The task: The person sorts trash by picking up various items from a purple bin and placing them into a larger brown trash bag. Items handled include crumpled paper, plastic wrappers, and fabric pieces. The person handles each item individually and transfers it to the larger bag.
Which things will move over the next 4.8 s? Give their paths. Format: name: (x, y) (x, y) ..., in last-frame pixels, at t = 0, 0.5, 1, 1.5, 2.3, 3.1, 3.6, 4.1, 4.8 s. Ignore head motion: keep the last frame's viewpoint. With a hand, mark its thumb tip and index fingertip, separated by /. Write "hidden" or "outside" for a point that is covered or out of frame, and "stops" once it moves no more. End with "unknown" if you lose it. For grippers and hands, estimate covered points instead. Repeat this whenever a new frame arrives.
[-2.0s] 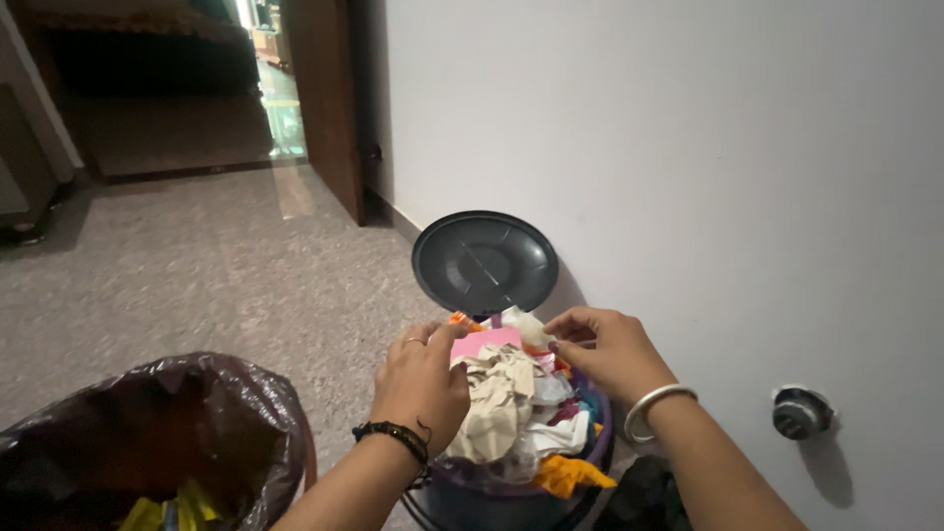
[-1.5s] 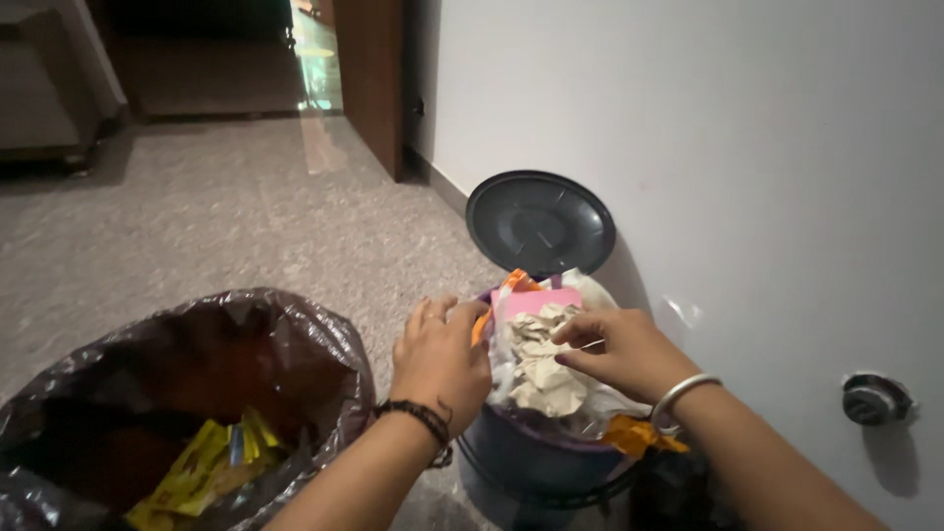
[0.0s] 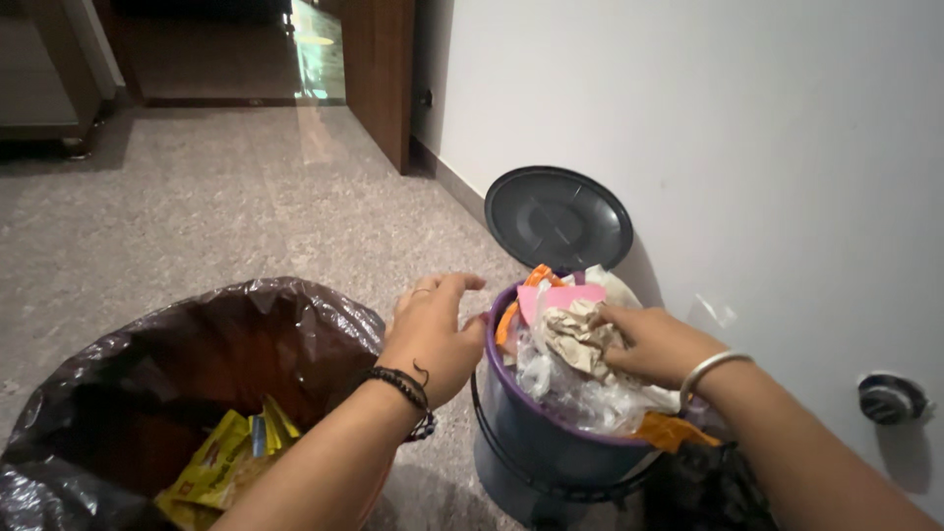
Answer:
crumpled beige paper: (581, 336) (605, 332) (599, 284) (581, 256) (540, 285) (528, 293) (489, 266) (440, 231) (315, 344)
left hand: (482, 319)/(476, 284) (493, 322)/(485, 282) (502, 330)/(487, 288) (505, 284)/(483, 286) (497, 315)/(481, 298) (491, 334)/(500, 289) (479, 324)/(478, 280) (396, 279)/(393, 228) (213, 411)/(243, 363)
right hand: (609, 356)/(599, 332) (656, 312)/(641, 290) (681, 275)/(662, 257) (678, 251)/(657, 231) (636, 271)/(622, 224) (589, 266)/(608, 231) (551, 252)/(534, 227) (484, 251)/(447, 241) (345, 353)/(335, 303)

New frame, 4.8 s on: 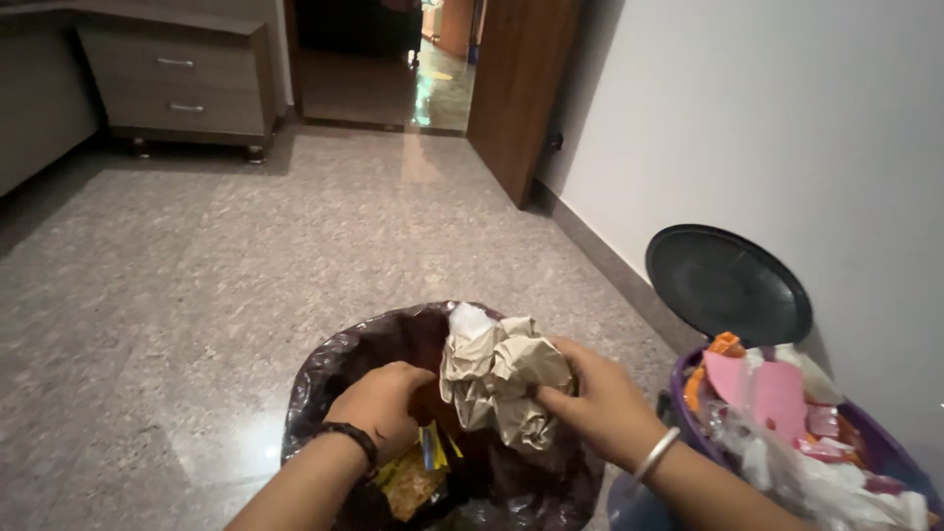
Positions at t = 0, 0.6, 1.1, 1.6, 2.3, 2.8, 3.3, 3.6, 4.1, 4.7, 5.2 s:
crumpled beige paper: (504, 378) (477, 451) (460, 511) (449, 521) outside (474, 477) stops
clear crumpled plastic bag: (782, 460) (782, 460) (782, 460) (782, 460) (782, 460) (782, 460) (782, 460) (782, 460) (782, 460) (778, 483) (783, 461)
left hand: (404, 420)/(428, 380) (405, 434)/(402, 420) (394, 470)/(387, 435) (392, 471)/(384, 432) (395, 445)/(392, 425) (421, 408)/(430, 383) (536, 369)/(546, 314) (649, 394)/(656, 339) (728, 475)/(735, 441) (721, 467)/(697, 446) (718, 416)/(710, 404)
right hand: (538, 392)/(531, 342) (482, 441)/(464, 396) (462, 517)/(445, 476) outside outside/(445, 530) (463, 454)/(456, 439) (592, 396)/(577, 374) (758, 364)/(731, 338) (875, 408)/(841, 396) (859, 429)/(826, 416) (810, 489)/(782, 427)

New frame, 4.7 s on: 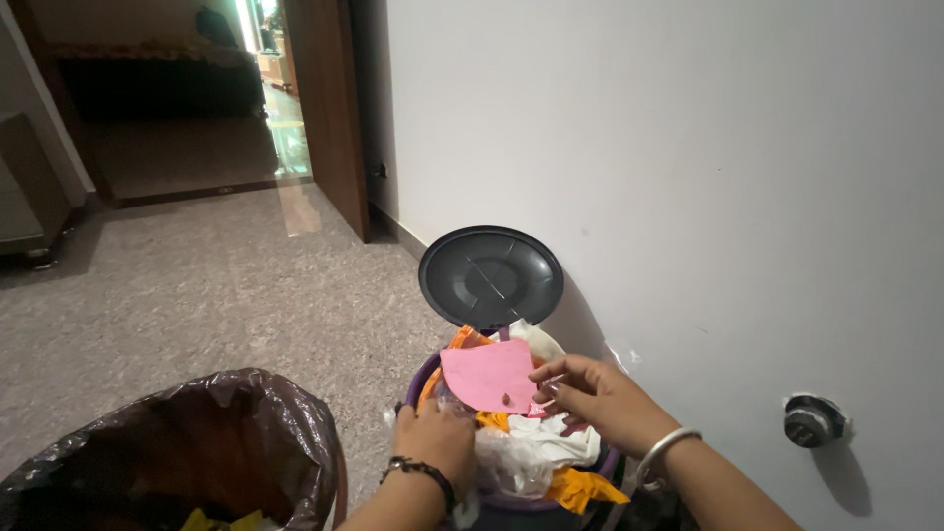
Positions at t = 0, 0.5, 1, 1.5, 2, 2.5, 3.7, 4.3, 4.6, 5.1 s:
clear crumpled plastic bag: (501, 457) (499, 437) (509, 430) (471, 425) (463, 406) (489, 381) (506, 369) (501, 385) (460, 388) (346, 415)
left hand: (474, 455)/(461, 441) (476, 407)/(478, 396) (520, 462)/(498, 398) (466, 411)/(470, 392) (447, 387)/(448, 376) (447, 374)/(453, 376) (467, 385)/(468, 365) (486, 421)/(507, 390) (437, 385)/(437, 366) (346, 418)/(344, 376)
right hand: (550, 388)/(535, 383) (518, 454)/(509, 403) (519, 408)/(508, 391) (517, 404)/(506, 387) (474, 445)/(473, 370) (504, 407)/(501, 354) (546, 358)/(531, 362) (509, 382)/(510, 343) (482, 390)/(472, 356) (371, 414)/(367, 347)

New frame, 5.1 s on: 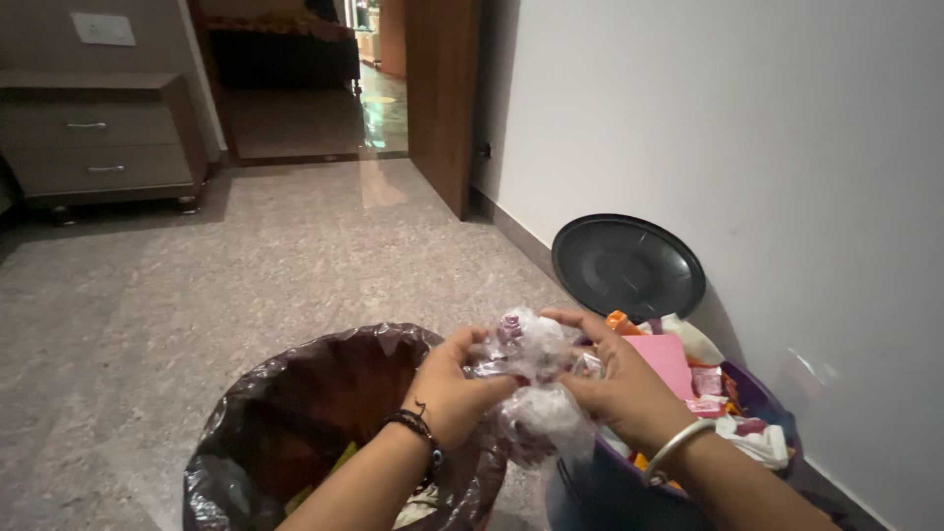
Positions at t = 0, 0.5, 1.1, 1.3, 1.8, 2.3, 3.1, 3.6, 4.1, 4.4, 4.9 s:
clear crumpled plastic bag: (534, 381) (414, 375) (397, 415) (382, 446) (369, 506) outside outside outside (350, 524) stops
left hand: (519, 383)/(507, 343) (396, 383)/(408, 361) (341, 438)/(348, 395) (330, 474)/(342, 435) (324, 476)/(332, 457) (317, 485)/(328, 460) (313, 458)/(327, 442) (312, 455)/(328, 441) (328, 423)/(342, 405) (339, 394)/(346, 381) (397, 368)/(386, 328)
right hand: (549, 383)/(537, 317) (436, 409)/(429, 322) (443, 418)/(438, 392) (431, 448)/(407, 420) (403, 500)/(404, 485) outside outside outside (360, 468)/(360, 465) (397, 427)/(395, 420) (452, 371)/(444, 363)

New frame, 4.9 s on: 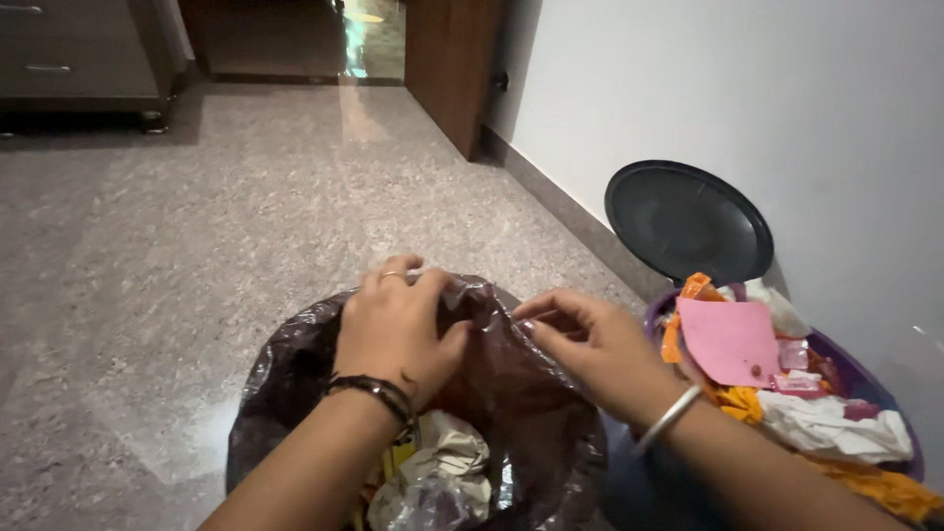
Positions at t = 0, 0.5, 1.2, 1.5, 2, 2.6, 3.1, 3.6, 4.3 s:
left hand: (465, 326)/(447, 278) (622, 325)/(609, 284) (632, 317)/(612, 281) (684, 339)/(648, 297) outside/(921, 364) outside (874, 330)/(853, 290) (731, 338)/(714, 304) (687, 325)/(643, 300)
right hand: (531, 332)/(517, 322) (720, 275)/(712, 274) (684, 270)/(673, 261) (748, 316)/(733, 303) outside outside (937, 347)/(902, 324) (868, 351)/(845, 333) (725, 358)/(729, 346)

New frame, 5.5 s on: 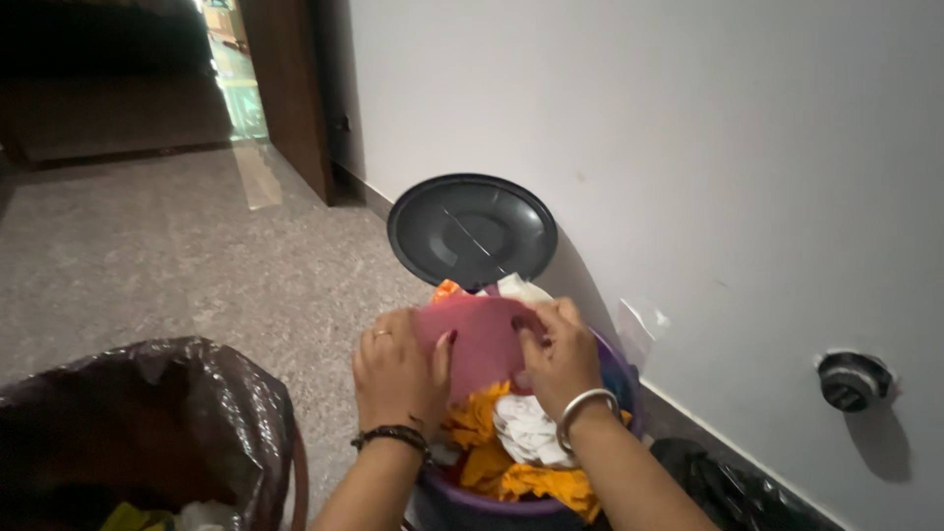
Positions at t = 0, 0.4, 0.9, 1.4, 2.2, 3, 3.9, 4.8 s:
pink paper sheet: (475, 342) (458, 311) (433, 332) (367, 337) (70, 408) (147, 443) (135, 513) outside
left hand: (447, 332)/(411, 307) (419, 321)/(405, 308) (390, 367)/(381, 348) (304, 394)/(298, 369) outside outside outside outside
right hand: (524, 327)/(523, 314) (513, 319)/(525, 294) (504, 332)/(504, 297) (414, 376)/(418, 325) (88, 502)/(139, 405) (168, 446)/(176, 417) outside outside

